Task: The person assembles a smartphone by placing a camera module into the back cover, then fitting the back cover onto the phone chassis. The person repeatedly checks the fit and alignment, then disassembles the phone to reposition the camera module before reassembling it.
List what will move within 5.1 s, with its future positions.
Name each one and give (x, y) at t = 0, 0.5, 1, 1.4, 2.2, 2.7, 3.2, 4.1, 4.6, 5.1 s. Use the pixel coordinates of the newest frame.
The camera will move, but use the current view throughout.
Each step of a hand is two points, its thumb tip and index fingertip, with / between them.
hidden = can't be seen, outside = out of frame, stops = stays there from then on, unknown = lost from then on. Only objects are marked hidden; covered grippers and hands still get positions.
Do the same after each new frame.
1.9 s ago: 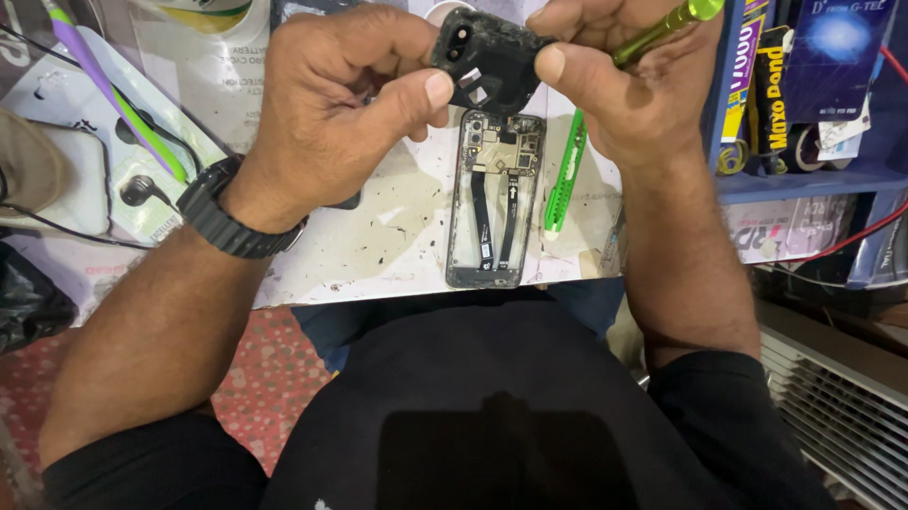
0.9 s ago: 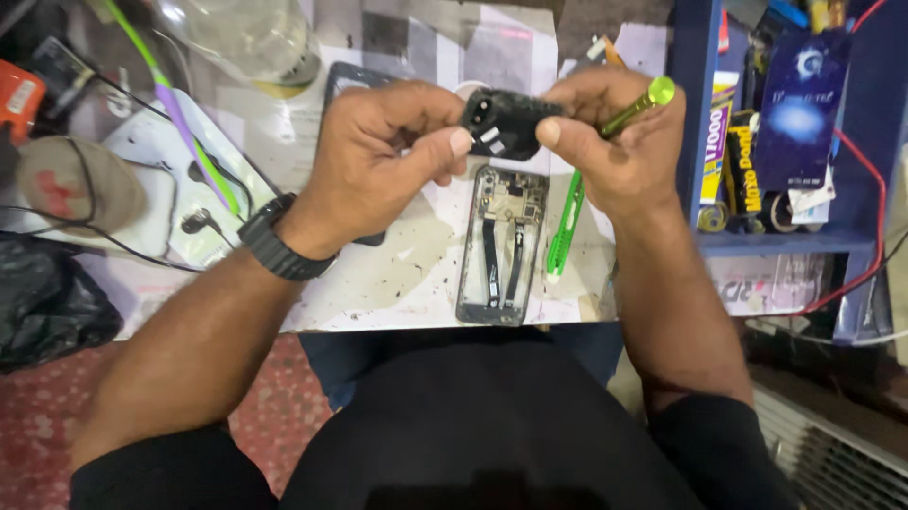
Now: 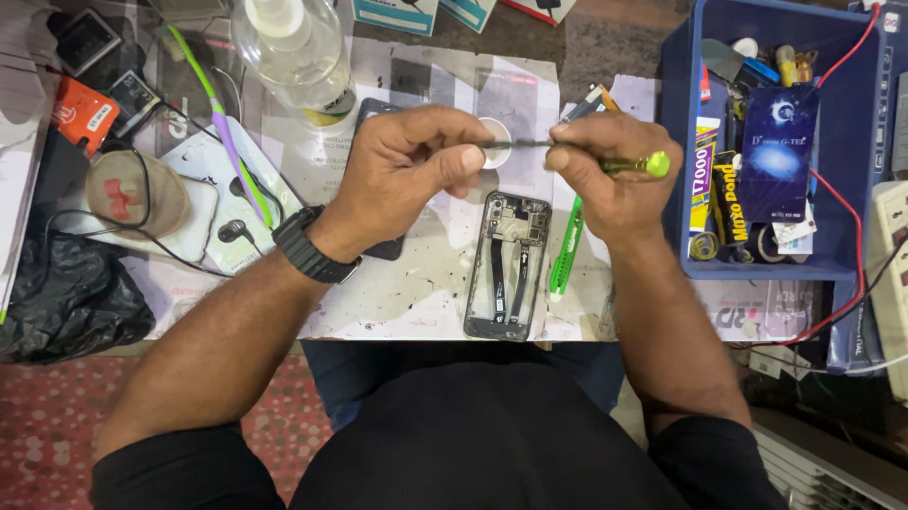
small black camera module cover: (516, 143) (528, 142) (532, 142) (536, 143) (546, 140) (551, 139) (548, 139) (577, 176) (592, 174) (616, 174)
yellow-green metal screwdriver: (631, 166) (628, 175) (631, 180) (632, 180) (643, 177) (648, 178) (646, 176) (667, 150) (681, 145) (699, 147)
left hand: (476, 159)/(492, 139) (486, 178)/(498, 141) (487, 178)/(501, 141) (488, 186)/(502, 153) (498, 165)/(510, 101) (504, 160)/(527, 123) (500, 157)/(525, 125) (561, 174)/(572, 156) (579, 169)/(592, 154) (602, 167)/(613, 155)
right hand: (550, 150)/(561, 134) (562, 141)/(572, 127) (563, 142)/(577, 132) (565, 139)/(579, 131) (577, 137)/(593, 128) (587, 136)/(599, 130) (583, 135)/(595, 129) (606, 173)/(609, 163) (631, 159)/(621, 162) (664, 155)/(644, 165)

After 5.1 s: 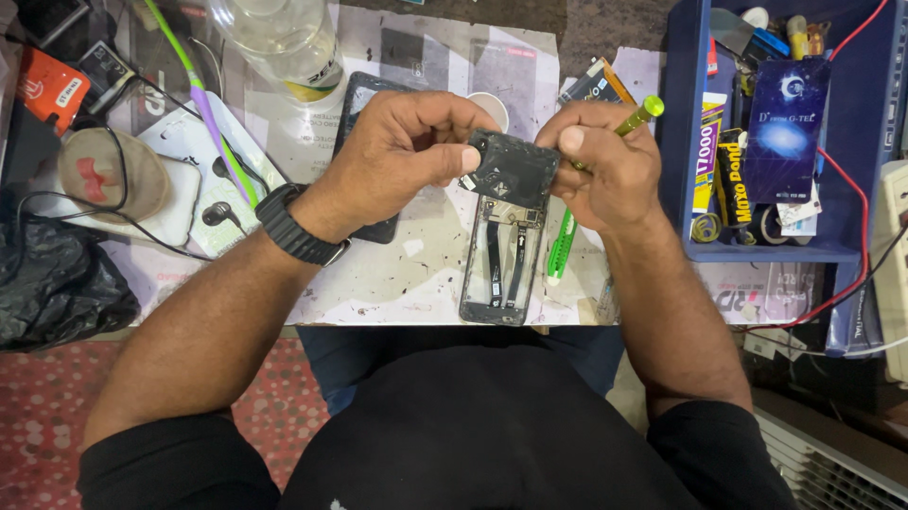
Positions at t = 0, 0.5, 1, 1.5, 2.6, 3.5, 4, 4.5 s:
small black camera module cover: (511, 167) (539, 164) (607, 144) (519, 164) (475, 272) (418, 277) stops
yellow-green metal screwdriver: (624, 129) (642, 131) (693, 114) (637, 126) (557, 226) (390, 181) (396, 185) (495, 112)
left hand: (476, 158)/(495, 140) (510, 154)/(525, 137) (570, 133)/(584, 123) (476, 159)/(503, 132) (368, 193)/(349, 167) (342, 185)/(348, 174) (343, 191)/(343, 184) (341, 181)/(343, 172)
right hand: (577, 140)/(550, 155) (587, 151)/(571, 151) (632, 126)/(623, 130) (574, 146)/(567, 145) (506, 262)/(507, 247) (397, 194)/(401, 180) (422, 186)/(418, 170) (480, 131)/(485, 117)

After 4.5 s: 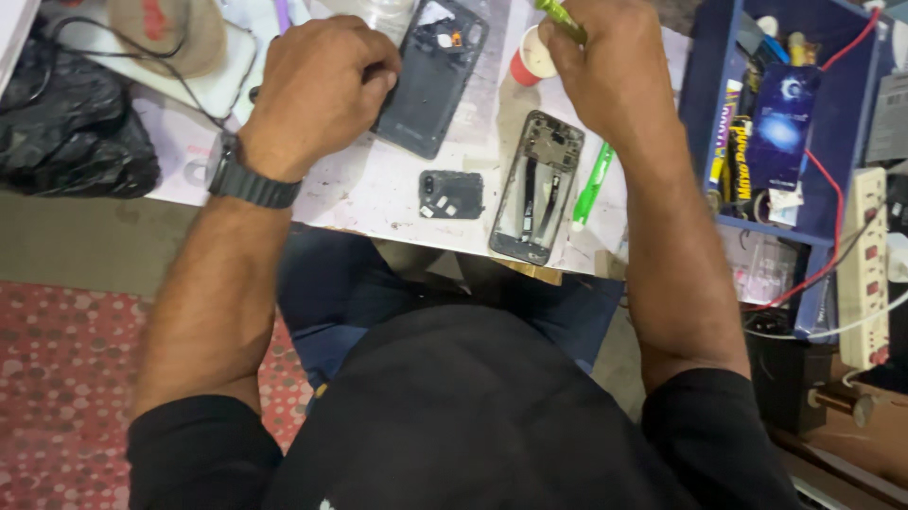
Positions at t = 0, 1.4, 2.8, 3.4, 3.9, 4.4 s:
yellow-green metal screwdriver: (565, 20) (535, 18) (555, 8) (408, 96) (379, 101) (563, 21)
right hand: (545, 40)/(553, 24) (538, 43)/(547, 38) (552, 35)/(563, 25) (409, 114)/(425, 103) (399, 117)/(397, 94) (556, 33)/(575, 30)

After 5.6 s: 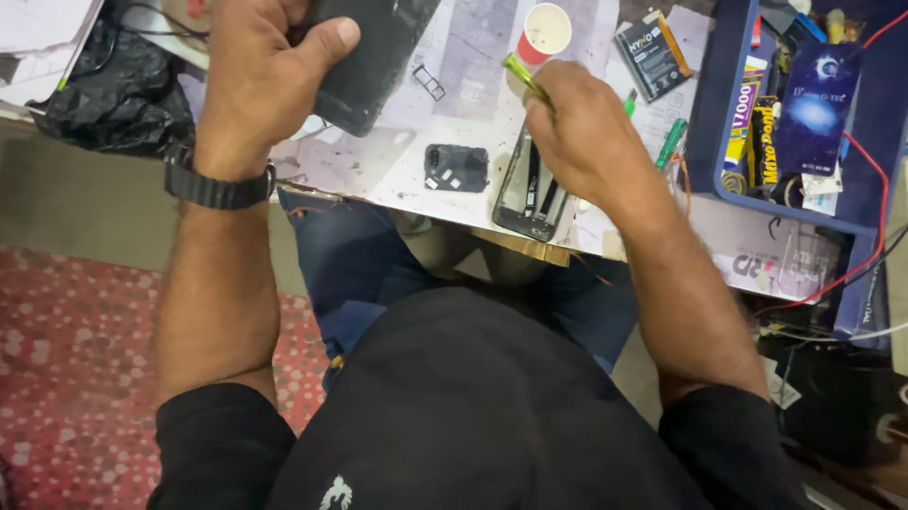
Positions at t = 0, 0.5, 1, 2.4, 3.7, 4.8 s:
yellow-green metal screwdriver: (529, 81) (420, 52) outside (511, 62) (678, 70) (639, 177)
black phone back cover: (372, 45) (315, 53) (380, 47) (381, 85) (371, 63) (820, 205)
small SIM card tray: (428, 82) (417, 78) (533, 20) hidden hidden hidden
left hand: (353, 28)/(327, 31) (300, 20)/(279, 45) (367, 56)/(359, 36) (369, 55)/(343, 79) (334, 48)/(313, 21) (611, 181)/(613, 155)
right hand: (528, 102)/(539, 92) (438, 81)/(440, 67) (538, 37)/(538, 18) (488, 127)/(503, 80) (675, 81)/(692, 70) (884, 212)/(890, 187)

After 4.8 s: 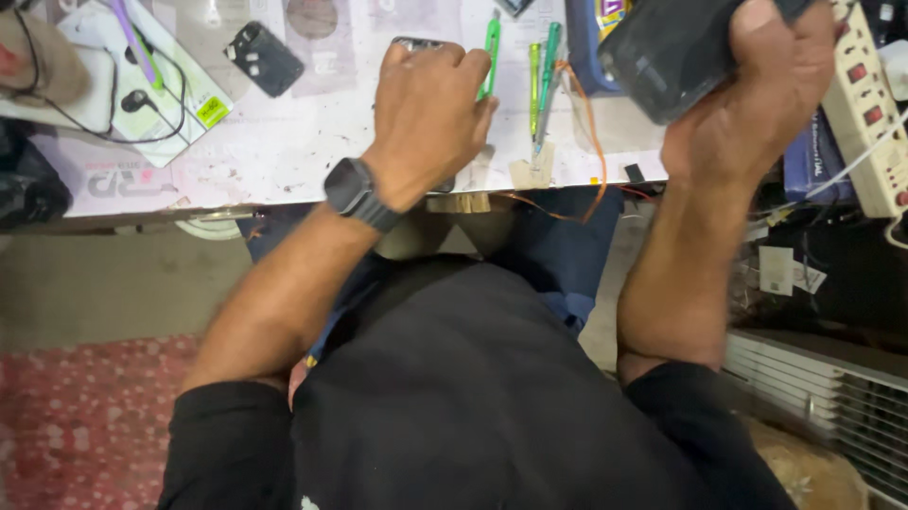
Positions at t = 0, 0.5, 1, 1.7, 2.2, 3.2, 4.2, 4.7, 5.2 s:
black phone back cover: (688, 45) (793, 106) (712, 120) (669, 136) (486, 108) (500, 63) (286, 96) (283, 98) (293, 103)
bright green utility knife: (490, 57) (505, 29) (523, 61) (550, 49) stops
left hand: (490, 100)/(479, 71) (507, 51)/(492, 40) (515, 67)/(528, 62) (467, 54)/(445, 33) (409, 124)/(373, 82) (372, 60)/(368, 62) (253, 98)/(245, 93) (254, 96)/(244, 92) (262, 102)/(253, 98)
right hand: (751, 28)/outside (823, 128)/(827, 82) (747, 117)/(722, 100) (674, 147)/(648, 123) (490, 135)/(473, 75) (507, 77)/(493, 27) (407, 113)/(401, 104) (390, 105)/(400, 101) (450, 202)/(450, 198)

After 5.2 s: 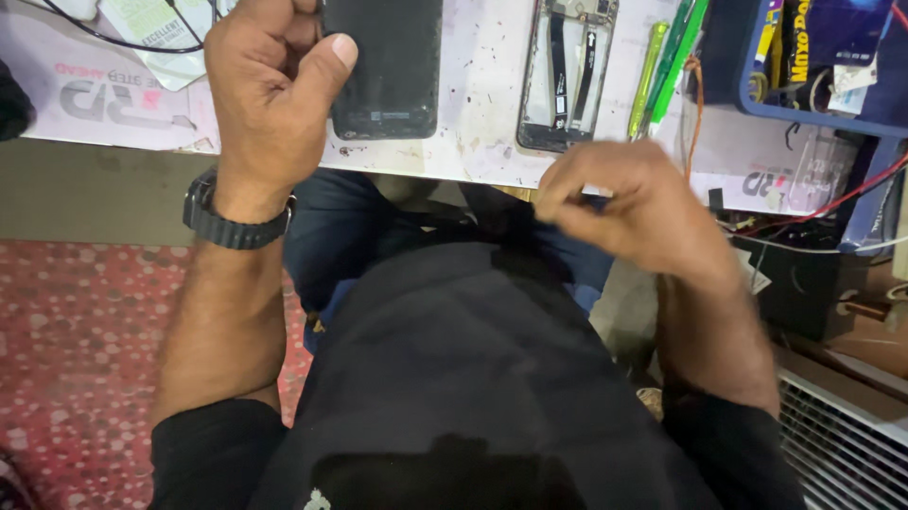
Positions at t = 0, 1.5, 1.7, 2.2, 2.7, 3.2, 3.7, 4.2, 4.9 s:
black phone back cover: (386, 50) (645, 72) (638, 68) (735, 49) outside (568, 14) outside outside (545, 6)
open phone chassis: (567, 68) (558, 55) (559, 53) (543, 12) (529, 2) (520, 6) outside outside (533, 8)
left hand: (346, 39)/(332, 29) (549, 50)/(536, 45) (560, 47)/(541, 52) outside outside outside outside outside outside
right hand: (548, 214)/(550, 209) (635, 99)/(610, 96) (635, 104)/(616, 98) (729, 99)/(722, 10) (561, 83)/outside (587, 81)/(618, 11) (599, 34)/outside (587, 46)/outside (613, 69)/(582, 55)

